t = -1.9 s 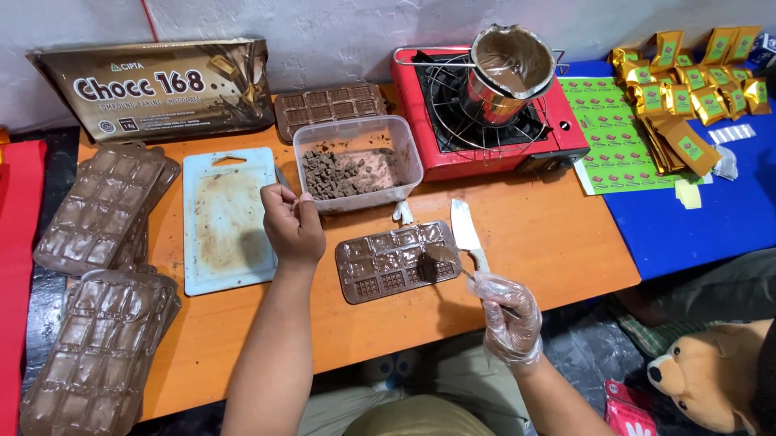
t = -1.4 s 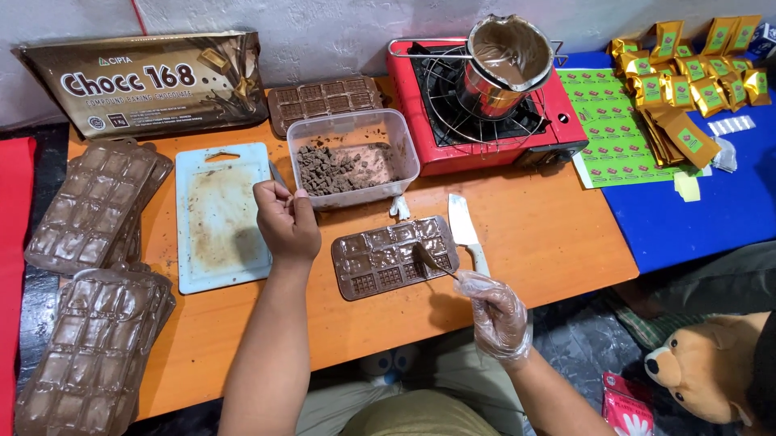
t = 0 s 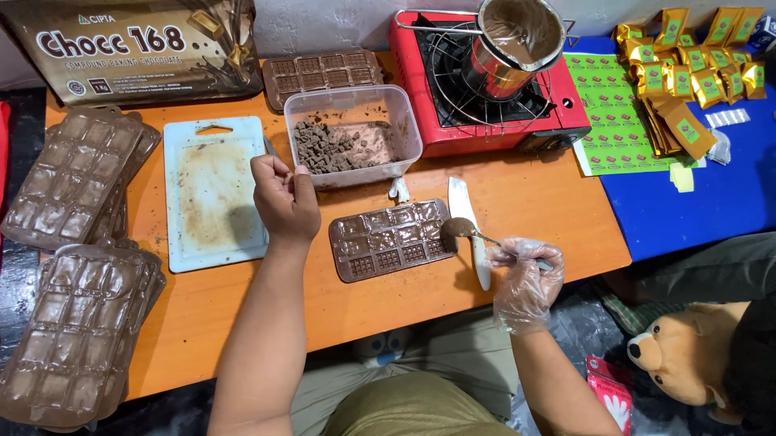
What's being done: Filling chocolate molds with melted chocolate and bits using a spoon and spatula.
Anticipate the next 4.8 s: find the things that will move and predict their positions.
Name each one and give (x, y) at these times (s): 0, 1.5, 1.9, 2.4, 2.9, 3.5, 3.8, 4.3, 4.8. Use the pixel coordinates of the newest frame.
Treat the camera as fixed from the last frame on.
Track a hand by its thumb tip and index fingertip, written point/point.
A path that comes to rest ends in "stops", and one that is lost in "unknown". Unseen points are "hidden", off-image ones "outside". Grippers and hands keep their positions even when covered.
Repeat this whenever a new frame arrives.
metal spoon: (477, 235) (471, 248) (445, 256) (400, 265) (371, 272) (364, 275) (358, 276) (369, 287) (369, 281)
right hand: (517, 243)/(528, 255) (512, 283)/(499, 272) (461, 294)/(451, 288) (417, 308)/(408, 297) (392, 317)/(383, 306) (386, 320)/(381, 311) (385, 329)/(376, 314) (392, 338)/(381, 329) (399, 328)/(390, 316)

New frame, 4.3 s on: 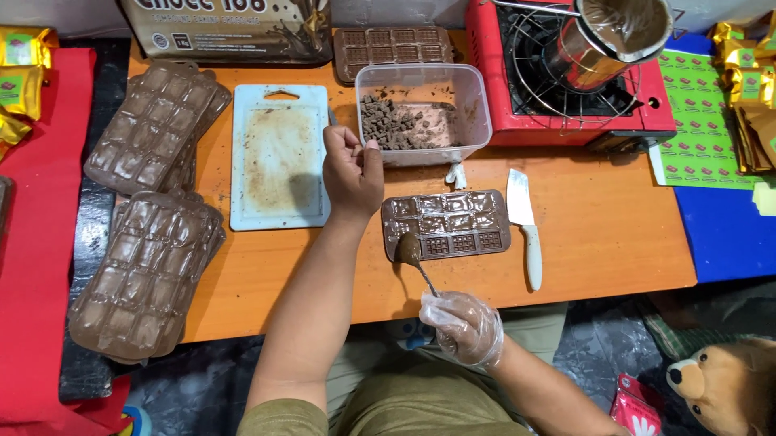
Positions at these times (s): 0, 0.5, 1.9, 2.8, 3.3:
metal spoon: (420, 268) (421, 262) (531, 250) (428, 256) (510, 245)
right hand: (438, 322)/(428, 311) (444, 313)/(440, 300) (546, 299)/(527, 285) (456, 308)/(438, 300) (570, 250)/(562, 242)

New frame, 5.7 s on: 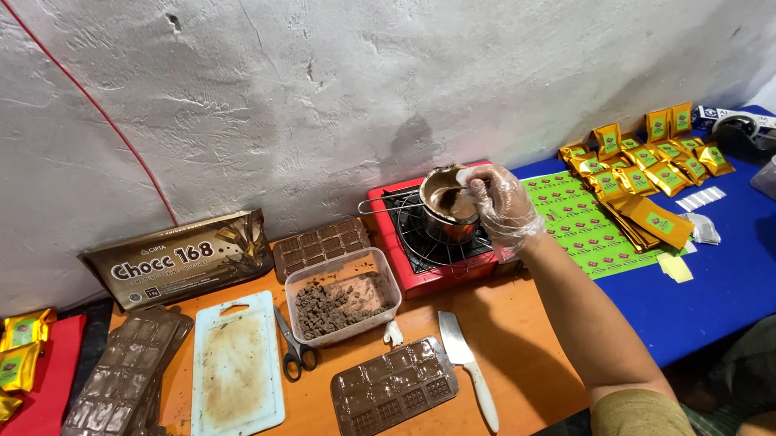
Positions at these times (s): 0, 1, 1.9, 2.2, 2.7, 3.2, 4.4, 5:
metal spoon: (457, 194) (455, 203) (454, 196) (466, 199) (488, 187) (346, 283) stops
right hand: (472, 176)/(467, 178) (474, 180)/(467, 182) (480, 180)/(475, 184) (493, 178)/(486, 183) (536, 179)/(542, 182) (376, 253)/(372, 251) (343, 263)/(344, 265) (353, 253)/(351, 250)

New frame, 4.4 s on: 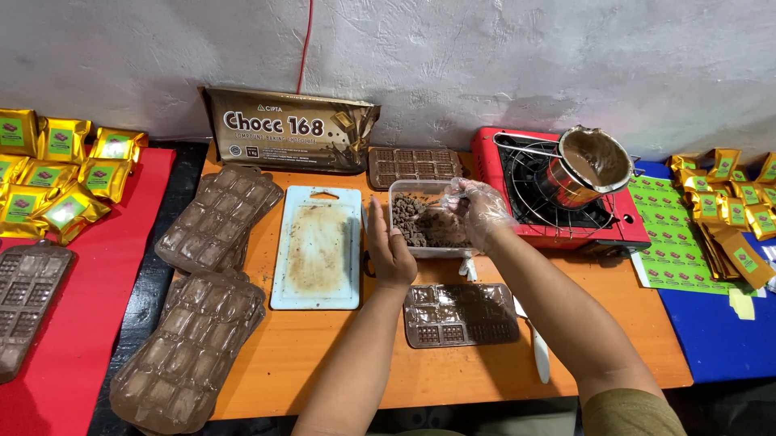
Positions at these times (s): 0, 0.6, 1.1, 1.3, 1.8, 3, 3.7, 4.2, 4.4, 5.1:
metal spoon: (444, 207) (457, 207) (475, 195) (490, 186) (528, 173) (664, 145) (648, 158) (492, 204) (470, 205) (451, 209)
left hand: (392, 230)/(373, 198) (389, 232)/(380, 213) (388, 230)/(379, 219) (387, 230)/(379, 221) (389, 231)/(381, 223) (387, 232)/(379, 225) (388, 230)/(382, 224) (391, 229)/(387, 224) stops
right hand: (458, 184)/(455, 187) (478, 177)/(474, 175) (518, 172)/(510, 164) (537, 168)/(532, 159) (579, 153)/(576, 145) (709, 154)/(690, 150) (708, 159)/(700, 158) (535, 182)/(528, 183) (493, 187)/(487, 185) (473, 189)/(469, 184)

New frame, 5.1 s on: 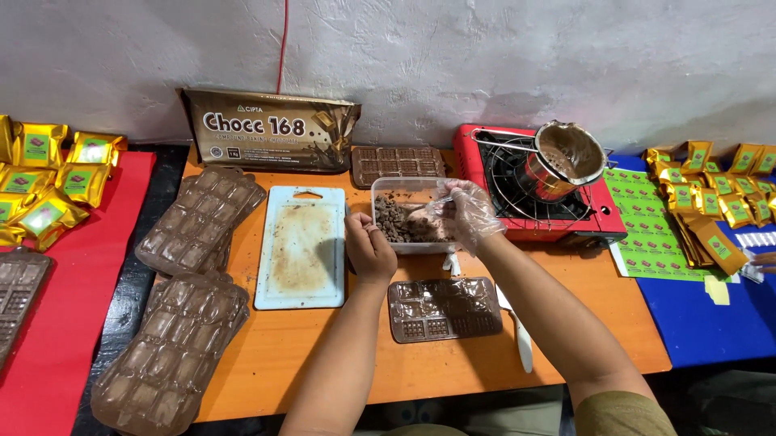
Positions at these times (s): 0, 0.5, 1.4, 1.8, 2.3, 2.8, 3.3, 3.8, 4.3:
metal spoon: (433, 207) (441, 204) (610, 154) (614, 148) (588, 155) (597, 156) (600, 154) (614, 156) (616, 162)
right hand: (453, 187)/(450, 182) (481, 187)/(473, 177) (668, 157)/(671, 152) (654, 157)/(647, 151) (629, 149)/(619, 148) (623, 158)/(617, 154) (628, 153)/(614, 157) (641, 151)/(613, 160) (639, 160)/(620, 152)

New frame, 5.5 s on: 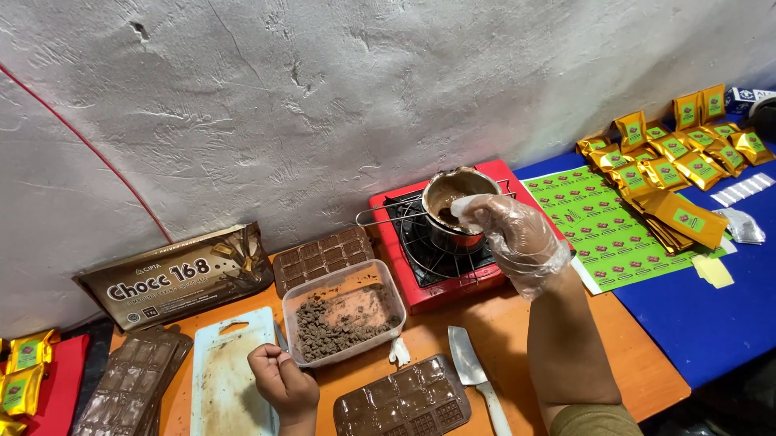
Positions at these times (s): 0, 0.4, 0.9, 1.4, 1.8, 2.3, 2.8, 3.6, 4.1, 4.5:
metal spoon: (453, 216) (454, 214) (463, 216) (471, 220) (465, 220) (471, 219) (476, 215) (470, 219) (474, 216) (467, 217)
right hand: (493, 225)/(464, 208) (499, 238)/(463, 204) (494, 226)/(468, 203) (495, 222)/(471, 207) (484, 223)/(466, 207) (491, 221)/(469, 203) (500, 213)/(475, 199) (493, 215)/(475, 205) (496, 215)/(478, 200) (487, 208)/(472, 204)

